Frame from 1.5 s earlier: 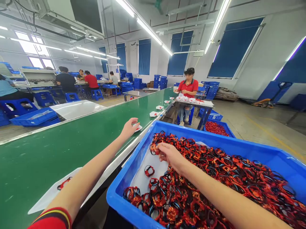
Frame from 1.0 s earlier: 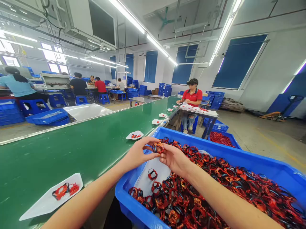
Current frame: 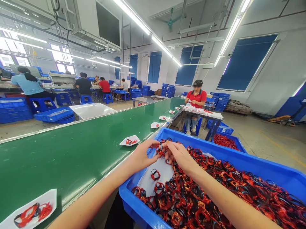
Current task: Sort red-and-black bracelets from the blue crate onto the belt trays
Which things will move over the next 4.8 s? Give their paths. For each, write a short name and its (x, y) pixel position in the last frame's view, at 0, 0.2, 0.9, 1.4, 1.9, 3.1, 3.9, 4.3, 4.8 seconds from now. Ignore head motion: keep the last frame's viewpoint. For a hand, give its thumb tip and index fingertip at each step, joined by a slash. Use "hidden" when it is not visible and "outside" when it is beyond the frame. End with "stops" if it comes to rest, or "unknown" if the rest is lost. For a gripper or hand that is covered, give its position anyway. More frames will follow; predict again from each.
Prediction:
red-and-black bracelet: (161, 149) (161, 149) (151, 144) (148, 141) (147, 140) (144, 136) (128, 145) stops
red-and-black bracelet: (155, 174) (155, 174) (155, 174) (155, 175) (156, 176) (156, 155) (153, 155) (151, 153) (150, 152)
left hand: (160, 155)/(160, 145) (160, 156)/(161, 143) (155, 150)/(152, 142) (149, 141)/(150, 142) (145, 138)/(150, 140) (146, 132)/(146, 133) (153, 160)/(153, 149) (152, 159)/(152, 148) (149, 159)/(151, 146)
right hand: (166, 141)/(159, 149) (165, 142)/(159, 150) (159, 175)/(153, 166) (159, 179)/(153, 171) (159, 179)/(154, 171) (157, 155)/(153, 155) (154, 153)/(150, 156) (155, 151)/(151, 152) (159, 148)/(152, 150)

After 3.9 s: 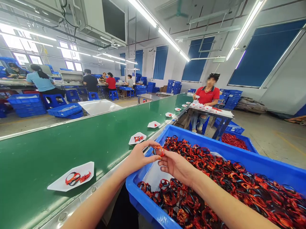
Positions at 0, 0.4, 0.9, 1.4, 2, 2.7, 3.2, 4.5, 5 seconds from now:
red-and-black bracelet: (159, 151) (156, 150) (156, 148) (156, 148) (153, 149) (134, 137) (108, 155) stops
red-and-black bracelet: hidden hidden hidden hidden hidden (164, 186) (162, 155) (156, 151) (156, 149)
left hand: (159, 157)/(159, 146) (158, 156)/(158, 144) (155, 155)/(157, 143) (156, 153)/(155, 143) (157, 154)/(155, 146) (136, 138)/(133, 136) (162, 164)/(162, 145) (158, 158)/(158, 146) (155, 156)/(154, 144)
right hand: (160, 150)/(156, 152) (161, 147)/(157, 149) (165, 145)/(158, 146) (166, 144)/(160, 144) (161, 151)/(156, 145) (163, 186)/(161, 184) (161, 153)/(158, 153) (162, 144)/(159, 147) (167, 141)/(162, 142)

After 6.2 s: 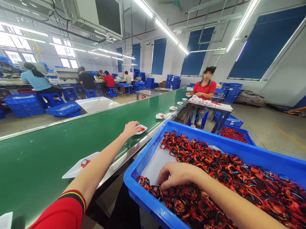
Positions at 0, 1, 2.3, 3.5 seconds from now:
red-and-black bracelet: (139, 129) (129, 136) stops
red-and-black bracelet: hidden (159, 152) (153, 145) (157, 152)
left hand: (141, 128)/(140, 125) (163, 162)/(163, 148) (155, 154)/(154, 139) (159, 160)/(158, 149)
right hand: (162, 188)/(159, 185) (158, 149)/(156, 149) (162, 138)/(156, 138) (155, 142)/(153, 146)

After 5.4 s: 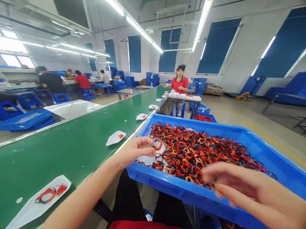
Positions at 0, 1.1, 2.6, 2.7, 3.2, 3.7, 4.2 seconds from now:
red-and-black bracelet: (157, 145) (133, 149) (68, 175) stops
red-and-black bracelet: hidden hidden (145, 147) (143, 148) (139, 148) stops
left hand: (157, 151)/(157, 148) (137, 147)/(140, 146) (126, 154)/(124, 142) (139, 156)/(136, 139) (146, 152)/(145, 140) (144, 151)/(138, 139) (143, 153)/(134, 136)
right hand: (203, 185)/(191, 168) (148, 143)/(143, 137) (149, 147)/(145, 143) (148, 149)/(143, 146) (144, 147)/(142, 151) (145, 144)/(143, 149) (142, 147)/(143, 150)

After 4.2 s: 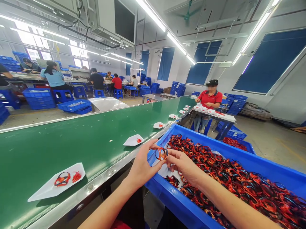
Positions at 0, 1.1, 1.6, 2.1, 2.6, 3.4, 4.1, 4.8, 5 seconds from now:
red-and-black bracelet: (162, 154) (123, 147) (90, 177) stops
red-and-black bracelet: hidden (172, 165) (168, 150) (164, 155) (162, 152) (137, 138) (132, 142) (124, 149) (124, 149)
red-and-black bracelet: hidden hidden hidden hidden hidden hidden hidden (180, 155) (179, 147)
red-and-black bracelet: hidden hidden hidden hidden hidden hidden (177, 167) (175, 181) (175, 181)
left hand: (162, 160)/(157, 141) (125, 146)/(122, 145) (161, 158)/(160, 142) (166, 164)/(165, 151) (160, 160)/(161, 149) (137, 139)/(137, 135) (153, 144)/(153, 141) (166, 161)/(167, 156) (168, 162)/(167, 147)
right hand: (163, 154)/(161, 157) (176, 163)/(173, 157) (171, 150)/(167, 149) (167, 151)/(165, 159) (169, 144)/(163, 152) (173, 156)/(169, 156) (177, 162)/(174, 162) (179, 154)/(177, 154) (179, 145)/(177, 144)

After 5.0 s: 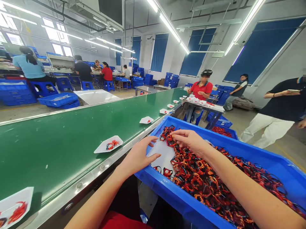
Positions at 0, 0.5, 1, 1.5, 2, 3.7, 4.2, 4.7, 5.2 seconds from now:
red-and-black bracelet: (171, 139) (163, 143) (156, 139) (158, 140) (157, 141) hidden hidden hidden hidden
red-and-black bracelet: (167, 172) (167, 172) (167, 172) (167, 172) (167, 172) (168, 167) (148, 151) (132, 147) (129, 152)
left hand: (160, 155)/(159, 140) (166, 150)/(163, 138) (151, 134)/(162, 141) (152, 137)/(160, 139) (153, 136)/(159, 138) (168, 163)/(160, 154) (149, 138)/(157, 145) (131, 138)/(139, 139) (129, 149)/(131, 139)
right hand: (171, 137)/(169, 137) (166, 137)/(163, 137) (161, 140)/(157, 135) (161, 142)/(157, 137) (159, 146)/(157, 141) unknown

